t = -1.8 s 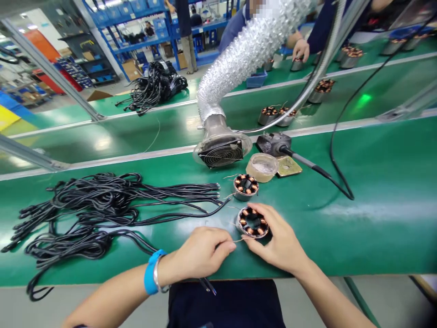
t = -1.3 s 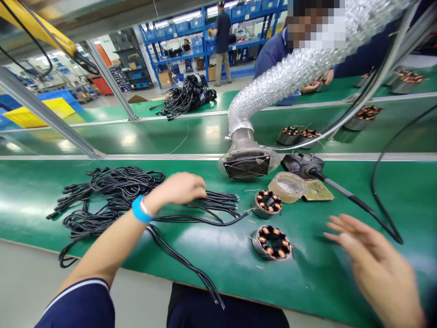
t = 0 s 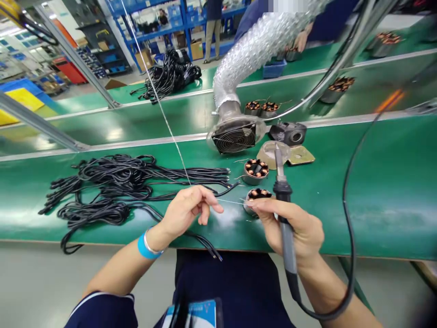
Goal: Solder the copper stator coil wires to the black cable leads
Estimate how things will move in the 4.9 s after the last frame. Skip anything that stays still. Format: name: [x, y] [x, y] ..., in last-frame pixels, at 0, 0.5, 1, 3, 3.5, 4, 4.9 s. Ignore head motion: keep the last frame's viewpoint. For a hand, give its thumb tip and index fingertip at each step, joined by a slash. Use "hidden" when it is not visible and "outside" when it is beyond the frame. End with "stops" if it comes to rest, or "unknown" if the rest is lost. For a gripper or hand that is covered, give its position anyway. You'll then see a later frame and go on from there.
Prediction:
soldering iron: [285, 219] [265, 242] [292, 220] hidden hidden [318, 190] [294, 210]
thin silver solder wire: [180, 157] [172, 161] [147, 162] hidden hidden [241, 139] [195, 148]
black cable: [197, 238] [163, 226] [198, 232] hidden hidden [194, 208] [229, 203]
copper coil stator: hidden hidden hidden [214, 127] [195, 127] [170, 151] [174, 149]
copper coil stator: hidden hidden hidden hidden [187, 132] [178, 137] [158, 149]
left hand: [201, 188]/[212, 203] [204, 240]/[203, 245] [202, 232]/[197, 228] [212, 127]/[212, 119] [191, 130]/[192, 123] [167, 156]/[167, 149] [227, 201]/[223, 205]
right hand: [258, 207]/[257, 207] [244, 235]/[241, 237] [263, 218]/[273, 206] unknown

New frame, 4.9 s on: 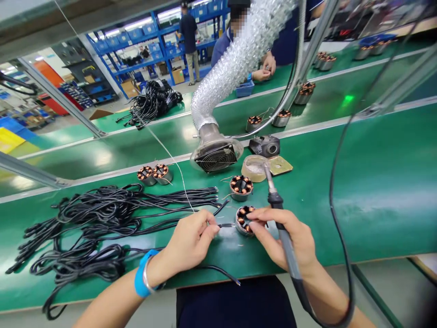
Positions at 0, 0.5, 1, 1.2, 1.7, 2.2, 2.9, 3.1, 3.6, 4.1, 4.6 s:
soldering iron: [282, 228] [257, 213] [243, 217] [255, 211] [244, 206] [246, 210] [290, 222] [287, 224] [281, 222] [268, 234] [271, 236]
thin silver solder wire: [181, 173] [186, 158] [176, 167] [174, 167] [176, 169] [186, 168] stops
black cable: [222, 225] [223, 213] [217, 212] [216, 212] [220, 212] [223, 214] stops
left hand: [217, 224]/[215, 229] [223, 207]/[225, 219] [216, 202]/[216, 211] [216, 206]/[213, 214] [219, 210]/[216, 218] [224, 206]/[218, 216] stops
right hand: [252, 223]/[256, 216] [235, 215]/[236, 209] [226, 216]/[225, 211] [229, 210]/[229, 198] [231, 204]/[219, 202] [231, 205]/[220, 206] [270, 218]/[262, 205] [264, 219]/[258, 210] [261, 219]/[253, 210] [254, 228]/[242, 218] [260, 234]/[248, 223]

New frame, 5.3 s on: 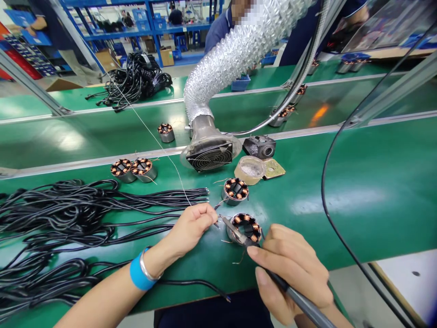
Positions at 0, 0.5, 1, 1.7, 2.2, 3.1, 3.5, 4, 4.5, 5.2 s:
soldering iron: [280, 281] [291, 277] [296, 261] [254, 247] [252, 246] [305, 271] [300, 294] [314, 300] [301, 296] [308, 296]
thin silver solder wire: [176, 169] [176, 169] [176, 169] [166, 176] [165, 178] [167, 186] stops
left hand: [218, 217]/[213, 223] [219, 217]/[213, 224] [220, 215]/[214, 223] [221, 223]/[212, 232] [218, 220]/[210, 230] [217, 222]/[212, 234] stops
right hand: [264, 266]/[251, 257] [275, 266]/[264, 257] [284, 262]/[278, 237] [236, 235]/[227, 234] [234, 228]/[223, 219] [280, 261]/[267, 248] [277, 273]/[258, 262] [289, 280]/[276, 266] [277, 278]/[261, 265] [283, 280]/[271, 267]

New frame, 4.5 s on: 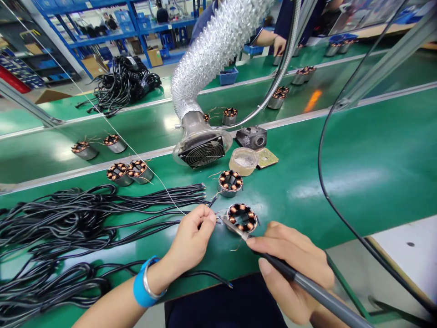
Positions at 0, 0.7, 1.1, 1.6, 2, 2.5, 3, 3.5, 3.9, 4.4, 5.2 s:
soldering iron: [288, 272] [295, 270] [295, 270] [271, 242] [250, 243] [247, 246] [250, 251] [252, 253] [266, 245] [257, 237] [297, 273]
left hand: [213, 214]/[210, 225] [214, 215]/[210, 227] [213, 214]/[211, 226] [214, 215]/[210, 231] [217, 220]/[212, 237] [219, 227]/[214, 241] [219, 221]/[213, 238] [219, 222]/[212, 240] [222, 219]/[212, 234] [219, 216]/[211, 231] [220, 219]/[214, 236]
right hand: [268, 258]/[251, 248] [273, 260]/[259, 248] [274, 260]/[259, 248] [248, 227]/[239, 216] [236, 226]/[220, 225] [230, 229]/[216, 229] [230, 233]/[221, 231] [235, 233]/[225, 231] [237, 240]/[236, 231] [238, 221]/[231, 221] [267, 253]/[256, 233]

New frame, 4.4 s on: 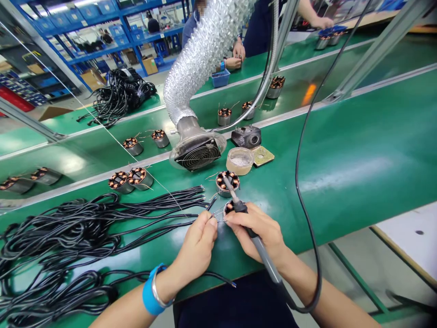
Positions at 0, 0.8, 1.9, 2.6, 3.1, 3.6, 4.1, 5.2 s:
soldering iron: [254, 235] [289, 267] [284, 281] [293, 280] [279, 247] [255, 247] [253, 244] [280, 295]
thin silver solder wire: [164, 188] [164, 188] hidden hidden [167, 188] [176, 177] [175, 182] [167, 184]
black cable: [214, 217] [216, 221] hidden hidden [217, 223] [208, 220] [208, 221] [207, 225]
right hand: [235, 220]/[227, 221] [262, 249]/[248, 231] [264, 267]/[250, 259] [272, 268]/[258, 257] [256, 235]/[248, 219] [238, 230]/[229, 233] [236, 230]/[228, 230] [263, 272]/[244, 264]

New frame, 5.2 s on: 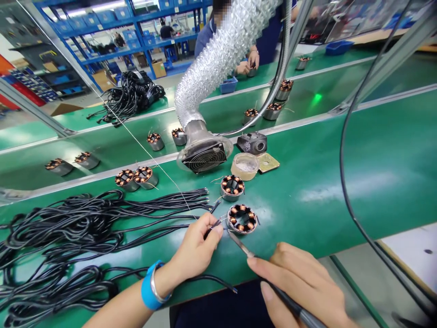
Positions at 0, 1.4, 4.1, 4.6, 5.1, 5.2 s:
soldering iron: [287, 300] [289, 301] hidden hidden hidden [291, 230]
thin silver solder wire: [174, 184] [172, 185] [163, 176] stops
black cable: [212, 227] [215, 226] hidden hidden [195, 263] [195, 263]
copper coil stator: hidden hidden [114, 154] [107, 160] [121, 173] [123, 169]
left hand: [222, 226]/[216, 237] [222, 225]/[217, 239] [107, 158]/[103, 153] [106, 162]/[102, 156] [109, 180]/[116, 172] [124, 180]/[127, 172]

